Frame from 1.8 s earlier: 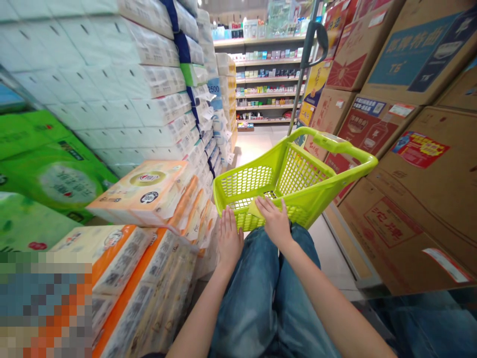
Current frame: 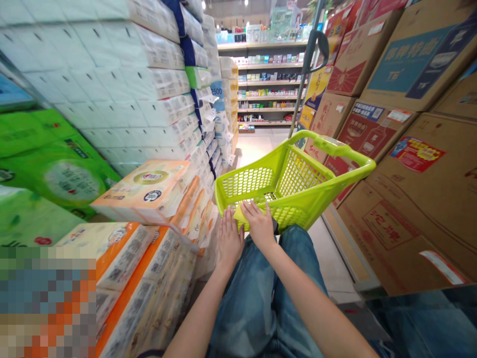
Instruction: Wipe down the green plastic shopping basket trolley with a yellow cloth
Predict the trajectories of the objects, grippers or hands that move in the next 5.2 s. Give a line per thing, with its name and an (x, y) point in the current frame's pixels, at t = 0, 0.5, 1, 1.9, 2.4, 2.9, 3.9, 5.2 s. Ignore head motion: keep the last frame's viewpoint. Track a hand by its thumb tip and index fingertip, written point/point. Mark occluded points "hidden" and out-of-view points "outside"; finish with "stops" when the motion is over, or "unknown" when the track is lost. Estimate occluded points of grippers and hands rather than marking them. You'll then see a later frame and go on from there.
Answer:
yellow cloth: (241, 214) (269, 205) (242, 214) (242, 214) (264, 206) (247, 213) (259, 209) (261, 207)
right hand: (251, 218)/(240, 205) (280, 214)/(269, 196) (253, 218)/(241, 204) (252, 218)/(241, 205) (274, 215)/(263, 198) (258, 217)/(246, 204) (270, 215)/(256, 201) (270, 216)/(262, 198)

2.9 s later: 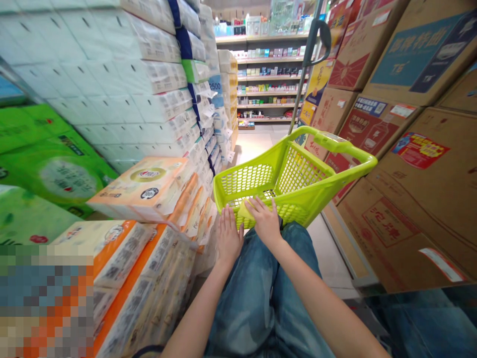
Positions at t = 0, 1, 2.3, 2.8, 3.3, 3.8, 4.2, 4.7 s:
yellow cloth: (246, 211) (258, 207) (260, 205) (250, 210) (252, 209) (263, 205) (249, 209) (268, 204)
right hand: (257, 215)/(245, 202) (269, 213)/(255, 199) (269, 214)/(262, 195) (259, 216)/(249, 201) (258, 216)/(249, 199) (274, 213)/(263, 196) (257, 215)/(249, 197) (281, 212)/(267, 195)

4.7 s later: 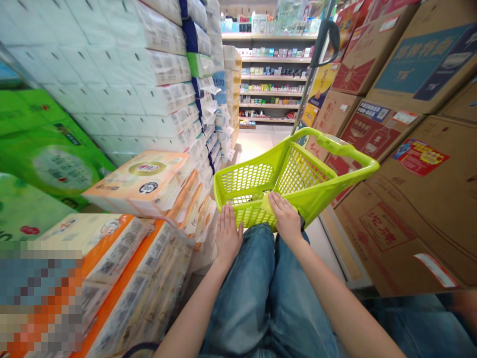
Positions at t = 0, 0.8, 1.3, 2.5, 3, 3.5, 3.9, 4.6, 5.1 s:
yellow cloth: (268, 204) (262, 205) (240, 210) (241, 211) (263, 204) (251, 208) (275, 201) (267, 203) (245, 207)
right hand: (281, 212)/(268, 194) (275, 214)/(261, 196) (249, 213)/(242, 199) (252, 217)/(241, 201) (274, 215)/(265, 194) (262, 214)/(250, 198) (286, 212)/(277, 190) (279, 211)/(266, 194) (254, 213)/(246, 197)

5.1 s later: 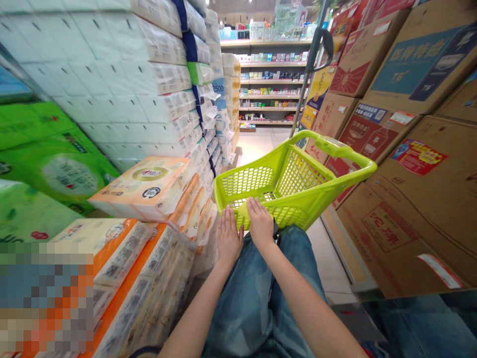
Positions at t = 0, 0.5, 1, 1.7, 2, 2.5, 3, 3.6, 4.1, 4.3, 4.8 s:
yellow cloth: (245, 210) (267, 206) (245, 210) (275, 202) (240, 211) (265, 206) (240, 213) (275, 205) (234, 214) (246, 214) (259, 209)
right hand: (254, 215)/(247, 200) (280, 213)/(267, 197) (255, 216)/(246, 199) (287, 212)/(277, 193) (249, 216)/(241, 201) (278, 214)/(265, 197) (250, 216)/(242, 202) (287, 214)/(273, 196) (242, 219)/(234, 204) (259, 219)/(246, 204) (265, 216)/(254, 199)

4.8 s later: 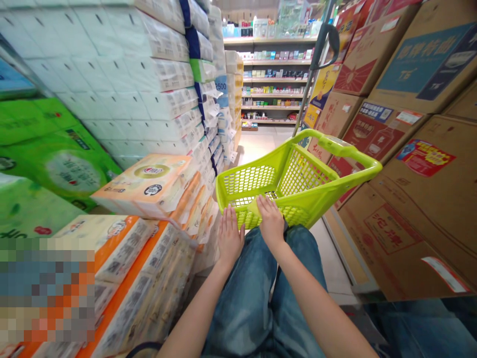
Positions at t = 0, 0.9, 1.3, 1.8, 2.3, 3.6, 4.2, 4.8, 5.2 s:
yellow cloth: (259, 208) (293, 198) (317, 190) (319, 189) (281, 200) (326, 188) (284, 202) (284, 203) (296, 191)
left hand: (242, 224)/(233, 208) (280, 217)/(276, 196) (283, 218)/(276, 197) (280, 218)/(276, 198) stops
right hand: (266, 215)/(255, 197) (306, 205)/(291, 190) (325, 199)/(316, 179) (331, 199)/(318, 180) (293, 208)/(282, 191) (336, 198)/(324, 179) (298, 211)/(285, 193) (296, 207)/(288, 191) (305, 205)/(301, 184)

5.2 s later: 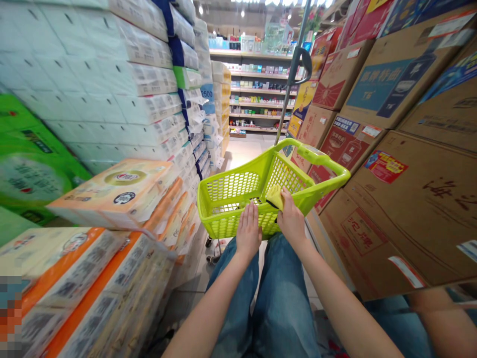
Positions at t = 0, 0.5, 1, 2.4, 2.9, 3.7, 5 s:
yellow cloth: (275, 198) (263, 201) (293, 189) (269, 204) (307, 193) (300, 194) (287, 201)
right hand: (283, 211)/(279, 191) (268, 211)/(256, 198) (292, 200)/(282, 189) (261, 216)/(255, 200) (305, 203)/(298, 186) (300, 207)/(289, 189) (284, 212)/(276, 192)

